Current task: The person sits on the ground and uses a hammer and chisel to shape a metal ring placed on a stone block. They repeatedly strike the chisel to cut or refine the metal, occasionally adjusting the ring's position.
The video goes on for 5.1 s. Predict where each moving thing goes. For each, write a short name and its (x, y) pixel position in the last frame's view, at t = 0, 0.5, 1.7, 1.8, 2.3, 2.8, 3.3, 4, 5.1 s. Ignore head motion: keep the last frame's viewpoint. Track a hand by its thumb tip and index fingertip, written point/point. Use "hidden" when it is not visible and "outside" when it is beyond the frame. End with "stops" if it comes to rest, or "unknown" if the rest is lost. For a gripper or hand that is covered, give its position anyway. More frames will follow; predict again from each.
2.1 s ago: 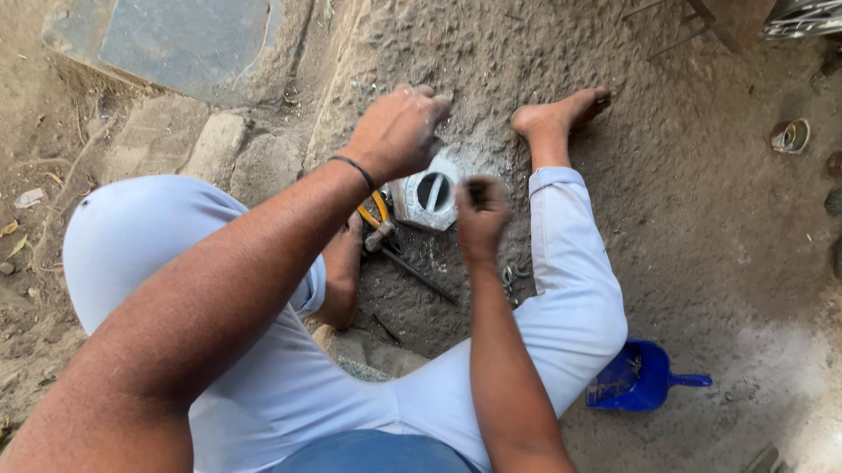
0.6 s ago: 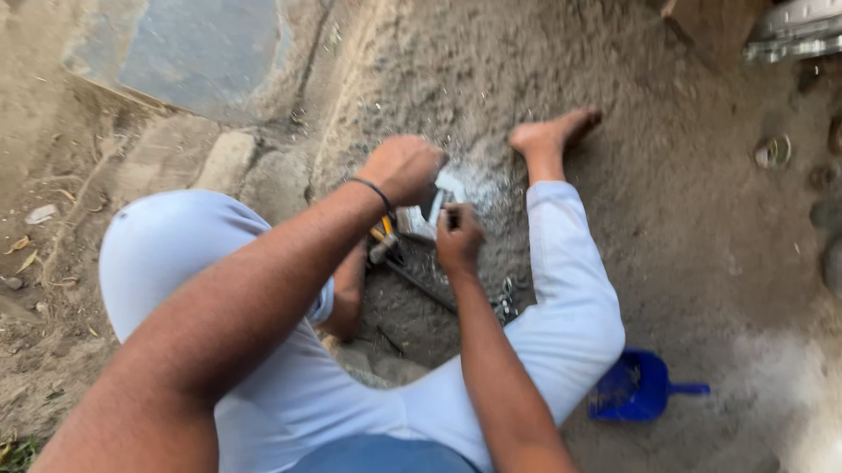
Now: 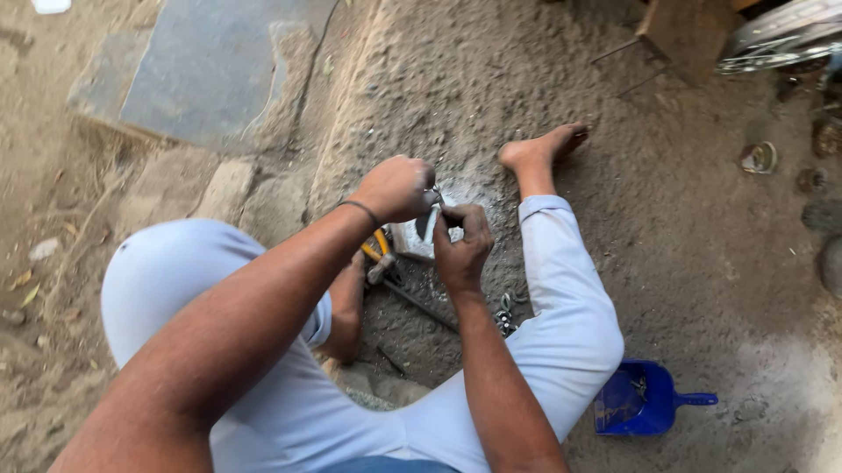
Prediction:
ball-peen hammer: (403, 292) (403, 292) (420, 286) (425, 292) (485, 280) (470, 277) (466, 280) (446, 277) (455, 273)
small dark metal rod (chisel): (438, 201) (596, 215) (479, 185) (468, 192) (436, 221) (431, 251) stops
left hand: (427, 198)/(424, 192) (596, 205)/(597, 199) (474, 186)/(481, 186) (455, 192)/(476, 188) (422, 212)/(427, 213) (427, 242)/(427, 236) (431, 258)/(430, 250) (423, 254)/(425, 248) (426, 252)/(424, 247)
right hand: (441, 218)/(448, 217) (594, 226)/(608, 223) (429, 297)/(432, 283) (429, 300)/(434, 289) (474, 295)/(473, 302) (466, 293)/(459, 309) (463, 295)/(457, 312) (443, 284)/(445, 299) (451, 279)/(450, 293)

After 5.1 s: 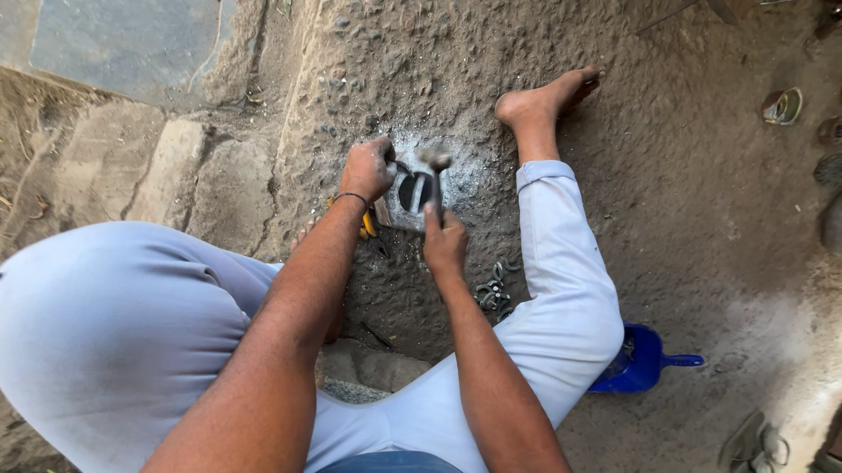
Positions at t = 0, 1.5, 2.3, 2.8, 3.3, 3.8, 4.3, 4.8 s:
ball-peen hammer: (435, 193) (421, 196) (475, 181) (424, 194) stops
right hand: (429, 202)/(428, 224) (412, 203)/(418, 220) (453, 198)/(446, 214) (415, 201)/(419, 220) stops

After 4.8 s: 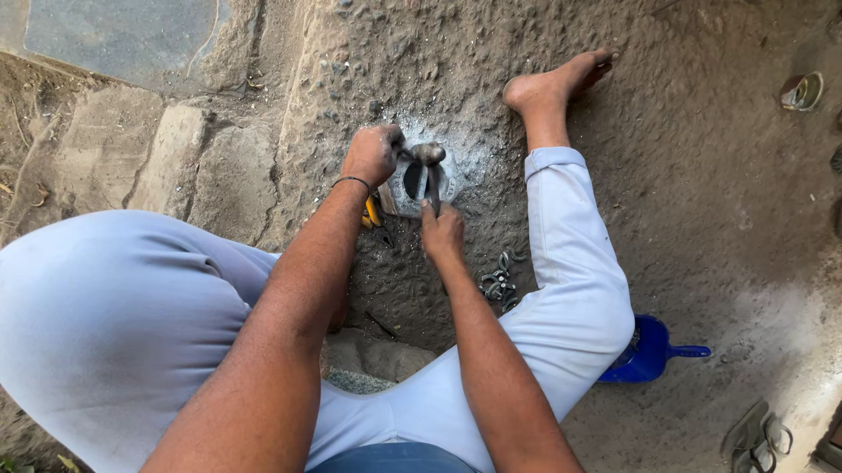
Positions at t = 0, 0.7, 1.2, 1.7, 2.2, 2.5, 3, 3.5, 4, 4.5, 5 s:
ball-peen hammer: (433, 185) (457, 173) (448, 177) (435, 184) (439, 179) (448, 174) (442, 180) (424, 193) (431, 183) (442, 182) (425, 182)
right hand: (421, 191)/(425, 208) (438, 183)/(437, 201) (436, 182)/(433, 204) (422, 190)/(428, 208) (428, 188)/(428, 207) (439, 183)/(438, 203) (431, 184)/(431, 210) (417, 201)/(425, 219) (427, 191)/(429, 215) (434, 188)/(436, 206) (421, 194)/(426, 215)

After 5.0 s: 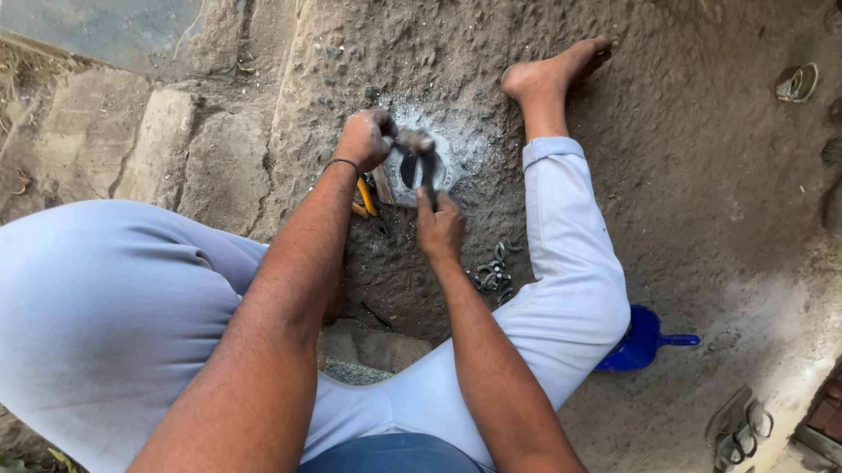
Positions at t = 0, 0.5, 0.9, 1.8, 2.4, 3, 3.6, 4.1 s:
ball-peen hammer: (426, 172) (415, 185) (392, 204) (384, 230) stops
small dark metal rod (chisel): (395, 142) (395, 138) (399, 126) (391, 161) (416, 176) stops
left hand: (394, 137)/(399, 133) (392, 134)/(396, 127) (391, 122)/(393, 114) (376, 167)/(374, 148) (401, 142)/(393, 136) (402, 150)/(394, 153) (403, 163)/(391, 162) (404, 165)/(391, 166)
right hand: (419, 185)/(424, 208) (403, 199)/(412, 214) (380, 216)/(397, 221) (392, 161)/(399, 162) (410, 185)/(419, 181) stops

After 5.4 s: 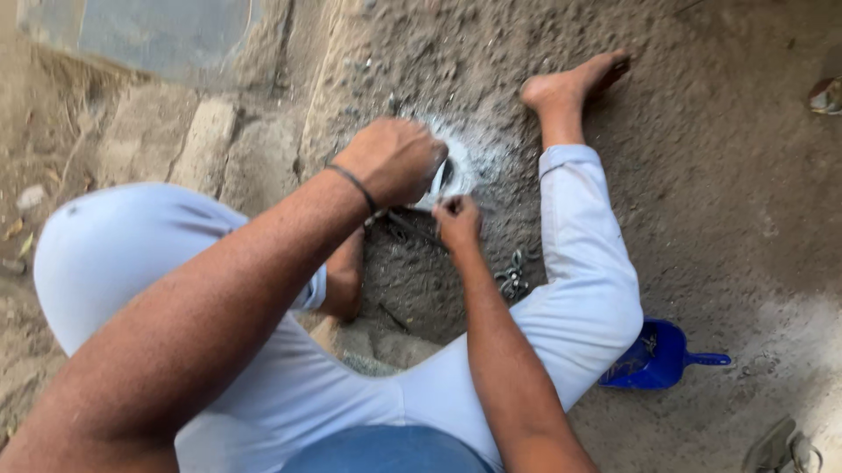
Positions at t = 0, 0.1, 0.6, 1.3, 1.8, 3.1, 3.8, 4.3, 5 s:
small dark metal rod (chisel): (439, 197) (446, 184) (445, 184) (440, 185) (442, 166) (453, 198) stops
left hand: (420, 165)/(416, 169) (417, 164)/(413, 171) (420, 167)/(415, 172) (410, 172)/(405, 178) (434, 174)/(441, 164) (436, 170)/(428, 178) (433, 179)/(423, 184) (434, 181)/(428, 184) (434, 181)/(432, 185)
right hand: (439, 197)/(447, 195) (441, 196)/(451, 194) (440, 198)/(449, 195) (438, 193)/(448, 190) (435, 179)/(450, 174) (452, 199)/(458, 195) (453, 205)/(459, 200) stops

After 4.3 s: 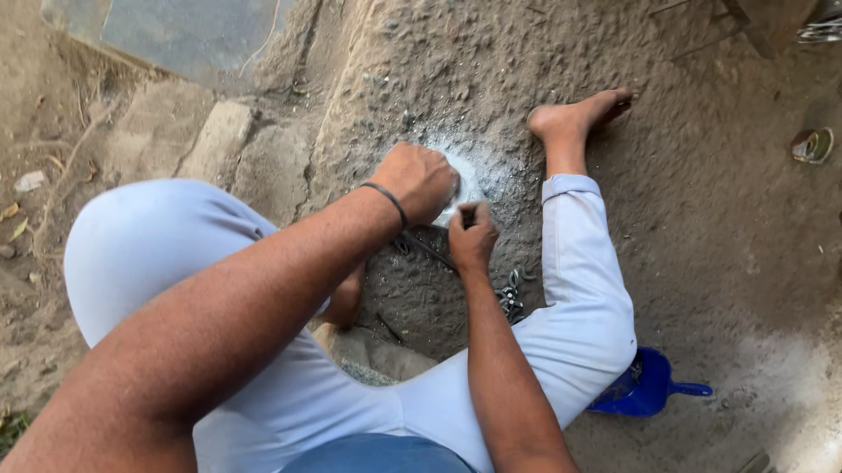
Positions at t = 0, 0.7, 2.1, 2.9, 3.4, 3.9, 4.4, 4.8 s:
small dark metal rod (chisel): (457, 206) (457, 206) (449, 208) (461, 194) (465, 190) (450, 190) (460, 191) (457, 195)
left hand: (440, 191)/(434, 194) (441, 191)/(437, 195) (433, 195)/(429, 197) (457, 202)/(460, 186) (453, 195)/(460, 184) (435, 186)/(453, 168) (417, 179)/(430, 168) (446, 195)/(465, 187)
right hand: (456, 216)/(462, 213) (452, 215)/(458, 216) (446, 220)/(450, 220) (445, 200)/(451, 205) (462, 197)/(474, 188) (445, 197)/(457, 192) (469, 199)/(475, 198) (474, 198)/(473, 190)

